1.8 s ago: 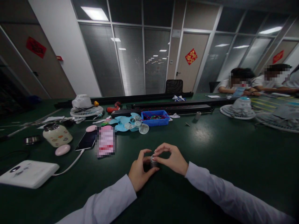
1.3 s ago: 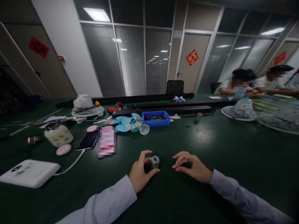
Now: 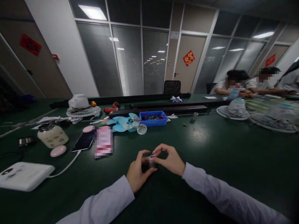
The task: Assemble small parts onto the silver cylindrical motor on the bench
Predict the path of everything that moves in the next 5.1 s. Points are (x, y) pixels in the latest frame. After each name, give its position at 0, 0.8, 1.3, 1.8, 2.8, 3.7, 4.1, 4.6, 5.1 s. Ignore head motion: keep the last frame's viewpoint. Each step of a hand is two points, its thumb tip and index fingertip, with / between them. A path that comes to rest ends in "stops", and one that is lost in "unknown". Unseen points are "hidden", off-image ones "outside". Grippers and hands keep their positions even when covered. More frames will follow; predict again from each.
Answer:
small black motor part: hidden (162, 157) hidden hidden hidden (176, 170) (160, 155) hidden hidden
right hand: (150, 160)/(152, 154) (164, 160)/(164, 156) (175, 174)/(173, 171) (154, 158)/(153, 158) (153, 159)/(152, 159) (177, 175)/(173, 168) (162, 157)/(164, 155) (151, 157)/(152, 156) (151, 157)/(152, 157)

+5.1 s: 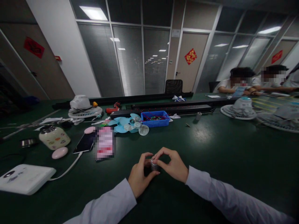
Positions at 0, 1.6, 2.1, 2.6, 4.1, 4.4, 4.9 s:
silver cylindrical motor: (155, 165) (150, 154) (152, 155) (153, 155) (153, 153) stops
small black motor part: hidden hidden hidden hidden (135, 163) (140, 158) hidden
right hand: (154, 161)/(155, 160) (151, 152)/(154, 155) (153, 152)/(155, 155) (156, 156)/(156, 152) (151, 158)/(150, 150) stops

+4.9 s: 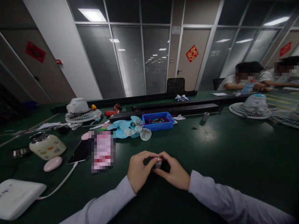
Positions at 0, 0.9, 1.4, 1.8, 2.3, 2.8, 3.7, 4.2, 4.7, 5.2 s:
left hand: (158, 159)/(160, 158) (159, 158)/(154, 154) (153, 154)/(146, 151) (133, 182)/(130, 171) (151, 159)/(148, 155) (155, 159)/(151, 155) (138, 148)/(141, 138) (157, 160)/(160, 157) (152, 154)/(153, 148) (101, 142)/(102, 137)

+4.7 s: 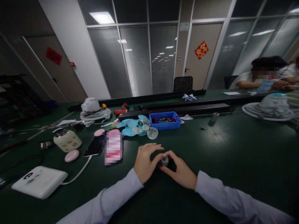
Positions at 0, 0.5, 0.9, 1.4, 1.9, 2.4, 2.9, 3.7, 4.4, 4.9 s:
left hand: (160, 151)/(161, 146) (112, 139)/(112, 134) (111, 139)/(112, 133) (105, 137)/(115, 129) (167, 163)/(171, 155) (163, 158)/(167, 154) (161, 157)/(157, 159) (161, 160)/(161, 160) (162, 165)/(164, 161) (161, 160)/(155, 162)
right hand: (160, 168)/(161, 159) (161, 168)/(161, 159) (161, 168)/(161, 159) (161, 168)/(161, 159) (162, 167)/(162, 159) (161, 167)/(161, 159) (161, 169)/(163, 163) (161, 169)/(165, 163) (163, 169)/(164, 164) (160, 174)/(163, 166)

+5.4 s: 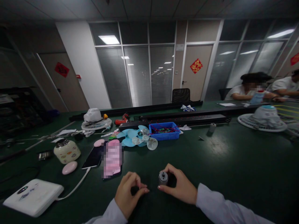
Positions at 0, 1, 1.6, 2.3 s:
left hand: (146, 185)/(140, 188) (164, 172)/(159, 172) (164, 176)/(163, 170) (166, 173)/(160, 168)

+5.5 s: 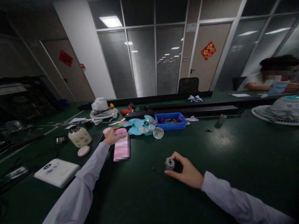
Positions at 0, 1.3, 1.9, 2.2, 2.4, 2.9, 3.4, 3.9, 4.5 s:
small black motor part: (153, 169) (153, 169) (153, 169) (153, 169) (153, 169) (153, 169) (158, 164) (163, 159) hidden
left hand: (121, 131)/(119, 128) (121, 154)/(123, 129) (117, 135)/(112, 121) (117, 158)/(123, 130) (118, 156)/(123, 129) (117, 124)/(115, 117) (153, 170)/(161, 162) (156, 162)/(163, 160) (169, 162)/(174, 163)

